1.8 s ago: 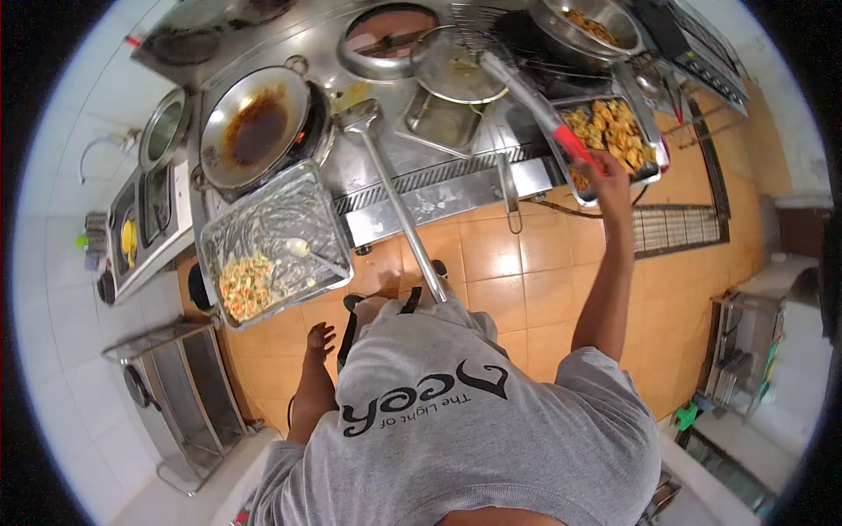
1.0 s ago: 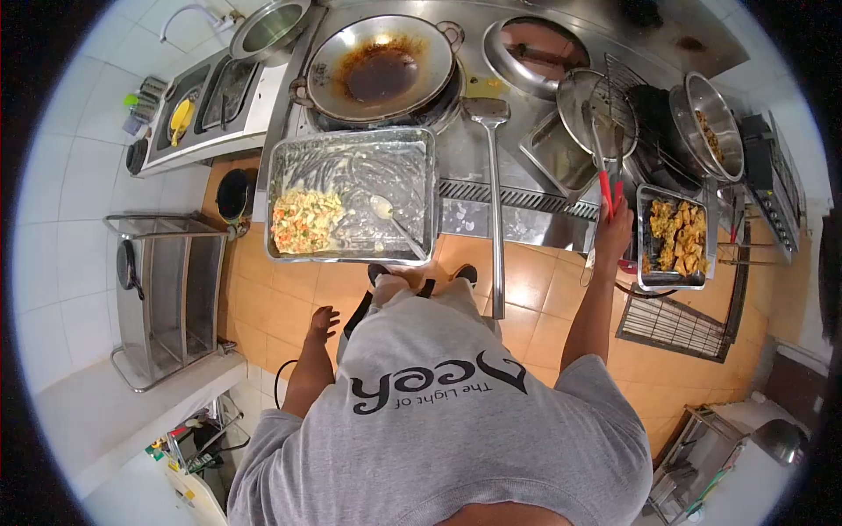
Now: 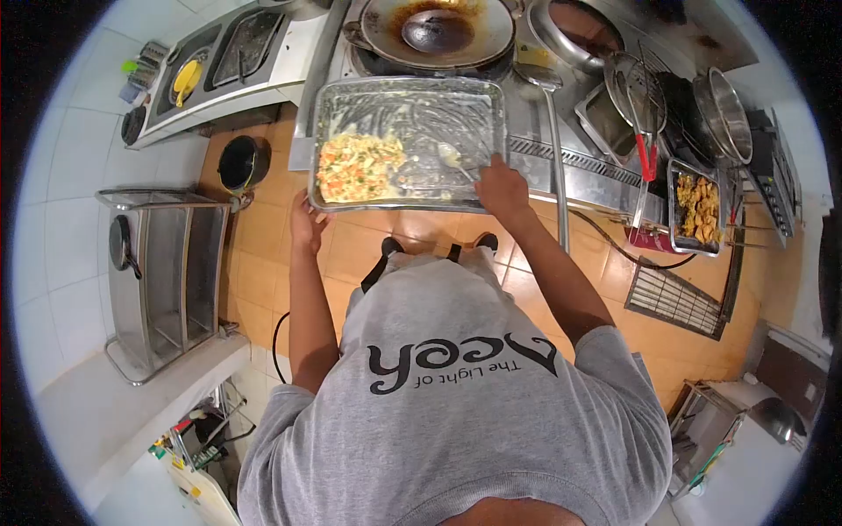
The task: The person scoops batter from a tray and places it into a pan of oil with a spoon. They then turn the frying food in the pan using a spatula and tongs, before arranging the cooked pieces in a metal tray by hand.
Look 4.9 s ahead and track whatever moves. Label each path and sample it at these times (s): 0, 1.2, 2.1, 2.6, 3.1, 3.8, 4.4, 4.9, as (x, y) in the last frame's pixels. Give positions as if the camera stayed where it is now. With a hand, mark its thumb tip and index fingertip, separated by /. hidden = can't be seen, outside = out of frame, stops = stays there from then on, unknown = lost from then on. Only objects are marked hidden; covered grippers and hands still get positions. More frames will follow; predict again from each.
metal spoon: (462, 167) (426, 180) (363, 172) (432, 159) (396, 190) (392, 184) (405, 178) (411, 169)
right hand: (485, 184)/(489, 180) (427, 181)/(429, 176) (365, 189)/(358, 180) (441, 177)/(441, 170) (394, 205)/(399, 205) (397, 187)/(398, 184) (410, 196)/(406, 185) (432, 187)/(429, 177)

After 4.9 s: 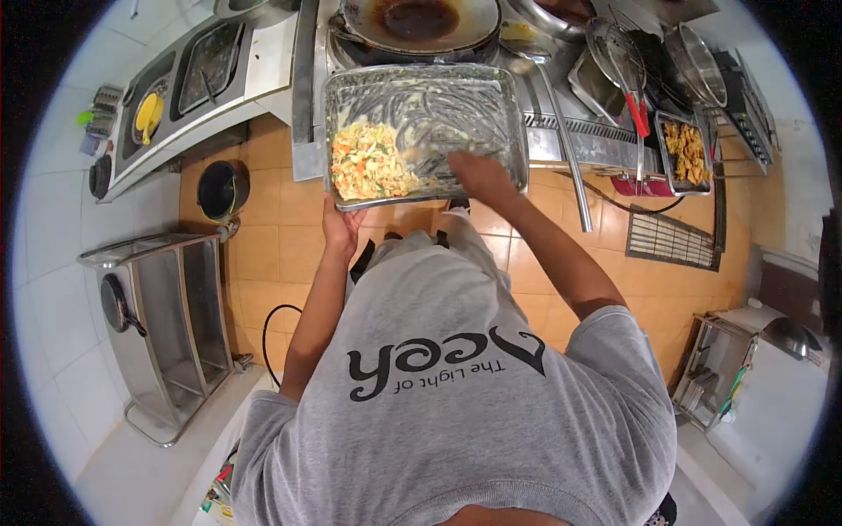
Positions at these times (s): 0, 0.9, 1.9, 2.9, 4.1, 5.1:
metal spoon: (433, 155) (437, 115) (415, 185) (424, 178) (442, 4) outside
vegetable batter fritter: hidden hidden hidden (399, 176) (424, 1) (422, 10)
left hand: (324, 192)/(346, 183) (324, 192)/(345, 183) (320, 179)/(339, 173) (320, 180)/(341, 176) (306, 224)/(326, 217) (323, 253)/(332, 245)
right hand: (465, 169)/(460, 160) (468, 131)/(461, 124) (427, 199)/(426, 189) (448, 183)/(438, 180) (460, 6)/(451, 5) (455, 8)/(449, 3)

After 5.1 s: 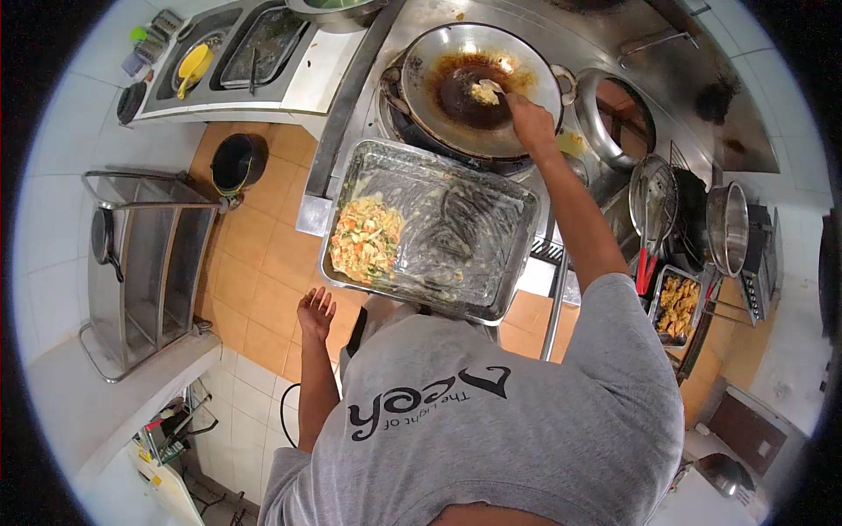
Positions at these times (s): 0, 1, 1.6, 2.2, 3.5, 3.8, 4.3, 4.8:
metal spoon: (499, 91) (515, 101) (542, 90) (508, 96) (551, 105) (563, 127) hidden hidden
left hand: (304, 295)/(315, 289) (309, 302)/(317, 297) (305, 304)/(312, 297) (300, 311)/(306, 303) (284, 301)/(291, 294) (282, 316)/(287, 304) (287, 307)/(290, 292) (294, 301)/(298, 288)
right hand: (517, 109)/(514, 101) (530, 122)/(527, 111) (545, 97)/(544, 86) (527, 109)/(524, 98) (548, 119)/(547, 111) (560, 151)/(559, 146) (546, 130)/(550, 128) (566, 139)/(568, 136)

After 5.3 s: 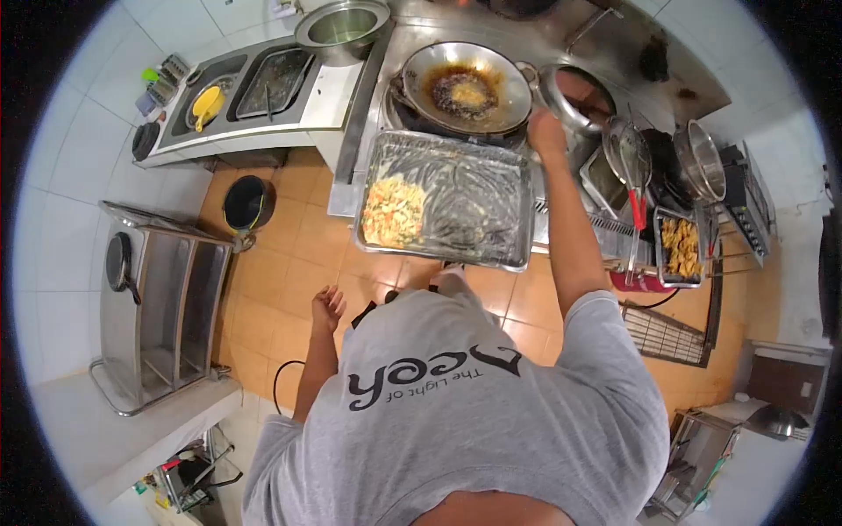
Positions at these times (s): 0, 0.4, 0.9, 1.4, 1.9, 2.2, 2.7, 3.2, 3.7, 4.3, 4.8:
metal spoon: hidden (514, 181) (504, 199) (510, 229) (467, 245) (449, 244) (435, 218) (463, 183) (446, 185) (418, 158) (411, 167)
left hand: (322, 296)/(327, 290) (341, 281)/(353, 280) (365, 243)/(383, 247) (377, 243)/(390, 243) (383, 241)/(396, 242) (379, 228)/(399, 239) (388, 236)/(400, 240) (386, 236)/(399, 239) (385, 224)/(396, 223) (348, 224)/(360, 222) (347, 201)/(356, 210)
right hand: (538, 120)/(537, 121) (514, 194)/(513, 192) (513, 207)/(512, 209) (520, 258)/(521, 244) (489, 260)/(488, 259) (463, 254)/(468, 255) (453, 229)/(449, 220) (473, 219)/(470, 195) (468, 208)/(456, 187) (443, 169)/(429, 159) (440, 181)/(422, 167)

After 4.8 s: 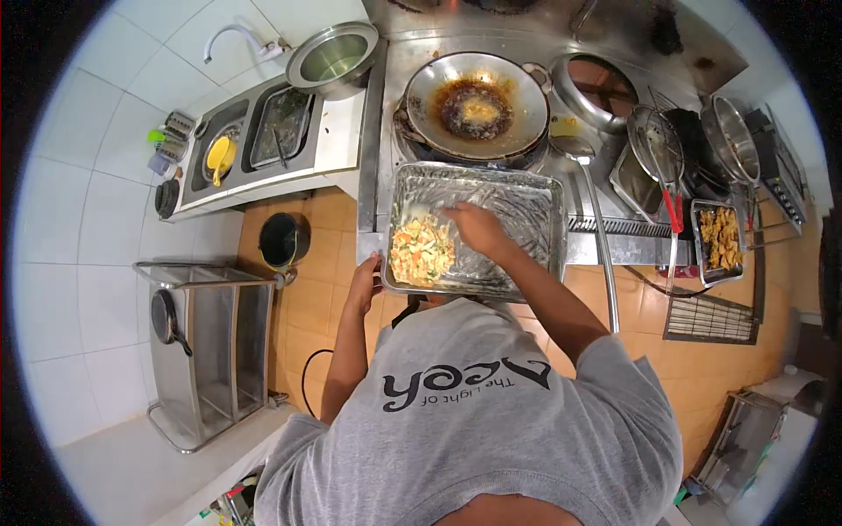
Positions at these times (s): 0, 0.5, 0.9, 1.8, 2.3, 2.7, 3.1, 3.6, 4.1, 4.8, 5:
metal spoon: (433, 210) (420, 217) (414, 211) (496, 266) stops
long metal spatula: (599, 224) (599, 224) (599, 224) (599, 224) (597, 218) (597, 220) (608, 207) (577, 171) (585, 163) (566, 176) (580, 168)
left hand: (375, 252)/(385, 257) (377, 254)/(386, 249) (375, 257)/(387, 249) (359, 240)/(363, 233) (352, 217)/(337, 214) (355, 214)/(340, 214) (354, 216)/(345, 218) (350, 216)/(346, 216) (357, 215)/(354, 211) stops
right hand: (464, 222)/(443, 209) (442, 232)/(427, 219) (430, 226)/(418, 211) (508, 289)/(505, 273) (616, 285)/(634, 264) (604, 289)/(625, 261) (612, 291)/(623, 273) (631, 231)/(624, 200) (606, 220)/(606, 201) (593, 198)/(584, 183) (615, 173)/(598, 170)

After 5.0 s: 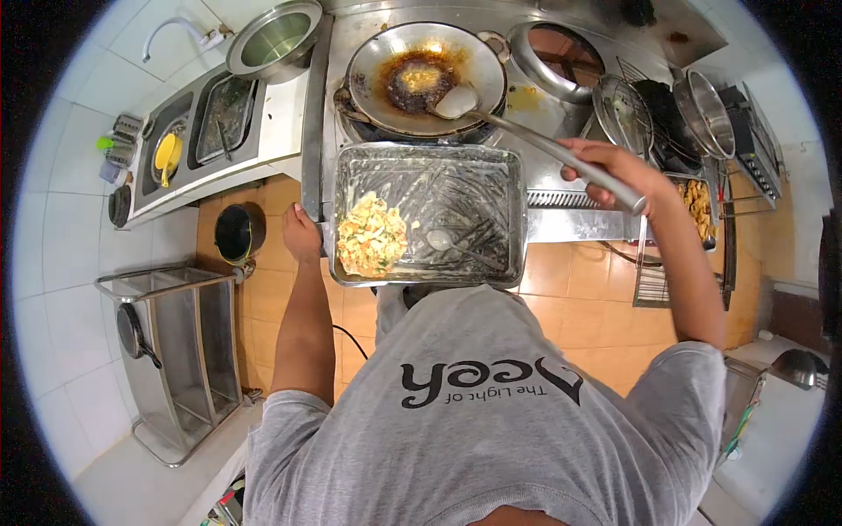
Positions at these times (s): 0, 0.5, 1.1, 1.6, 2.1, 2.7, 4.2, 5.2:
long metal spatula: (539, 142) (501, 125) (491, 140) (510, 143) (517, 148) (513, 147) (501, 141) (501, 141)
vegetable batter fritter: (418, 79) (412, 68) (426, 60) (442, 71) (426, 88) stops
right hand: (580, 151)/(560, 147) (539, 138)/(523, 132) (520, 180)/(512, 156) (543, 218)/(538, 176) (544, 214)/(542, 175) (546, 236)/(548, 191) (488, 370)/(489, 368) (490, 328)/(486, 327)

